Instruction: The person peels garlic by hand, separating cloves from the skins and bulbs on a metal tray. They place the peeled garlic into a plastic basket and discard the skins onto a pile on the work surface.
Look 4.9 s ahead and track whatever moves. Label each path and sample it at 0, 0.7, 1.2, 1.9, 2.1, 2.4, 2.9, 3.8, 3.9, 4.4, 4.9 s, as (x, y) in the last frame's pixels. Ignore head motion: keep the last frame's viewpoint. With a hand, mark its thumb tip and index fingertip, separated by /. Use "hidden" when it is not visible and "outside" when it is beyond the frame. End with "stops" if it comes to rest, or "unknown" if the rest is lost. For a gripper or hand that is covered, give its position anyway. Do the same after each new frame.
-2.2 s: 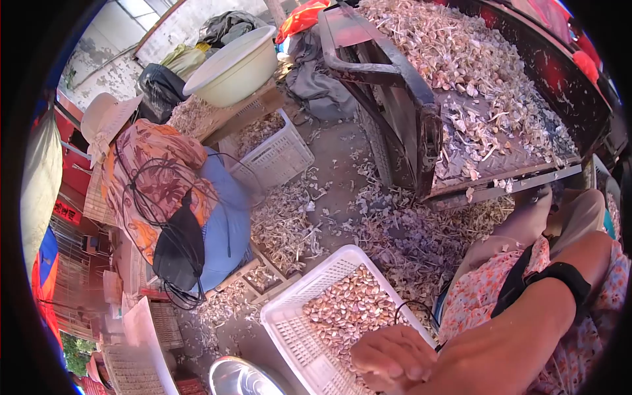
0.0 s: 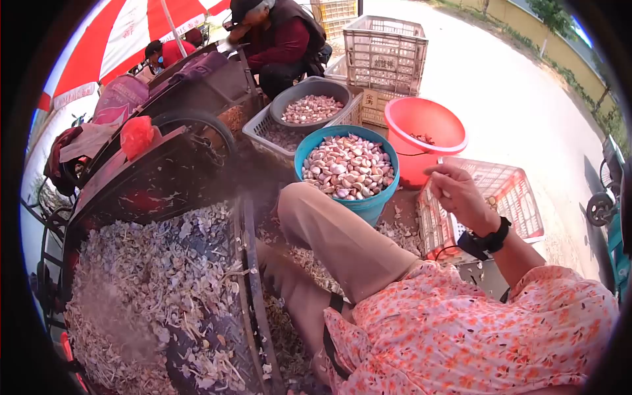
white garlic clove: hidden hidden (177, 345) (195, 331) hidden hidden hidden hidden hidden hidden hidden

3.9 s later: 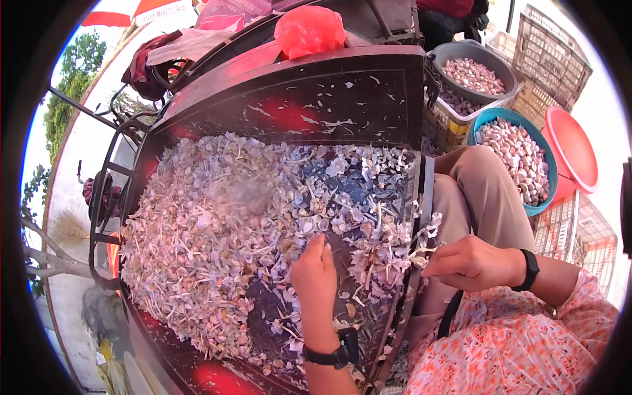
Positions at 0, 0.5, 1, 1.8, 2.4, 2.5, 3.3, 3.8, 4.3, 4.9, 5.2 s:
pinkish-white garlic clove: hidden hidden hidden hidden (342, 300) (348, 299) hidden hidden outside hidden hidden
small tan garlic clove: hidden (324, 309) (324, 309) (324, 309) (324, 309) (324, 309) (324, 309) (324, 309) (324, 309) (349, 301) (362, 297)
left hand: (331, 250)/(324, 235) (303, 244)/(302, 231) (285, 228)/(285, 213) (295, 232)/(291, 230) (350, 302)/(337, 287) (354, 306)/(342, 292) (360, 350)/(356, 340) (334, 342)/(328, 334) (342, 320)/(333, 312) (325, 313)/(324, 311) (355, 316)/(349, 309)
right hand: (441, 278)/(429, 275) (424, 274)/(412, 270) (428, 275)/(417, 270) (402, 288)/(392, 291) (351, 308)/(333, 290) (355, 309)/(340, 294) outside outside outside (390, 392)/(376, 388) (369, 310)/(358, 302)

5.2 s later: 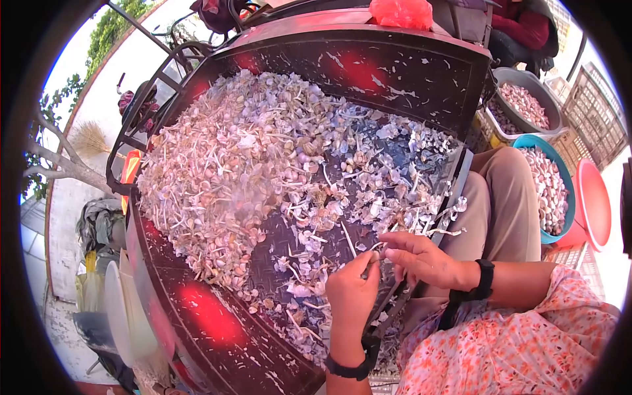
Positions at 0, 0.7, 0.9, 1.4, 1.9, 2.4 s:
small tan garlic clove: (377, 254) (401, 216) (395, 215) (498, 205) hidden hidden
left hand: (372, 262)/(368, 254) (343, 171)/(343, 172) (338, 187)/(339, 184) (345, 177)/(347, 170) (355, 184)/(356, 184) (353, 206)/(356, 204)
right hand: (391, 256)/(380, 248) (412, 197)/(399, 199) (405, 197)/(393, 198) (505, 194)/(493, 192) (470, 257)/(460, 256) (415, 246)/(404, 247)

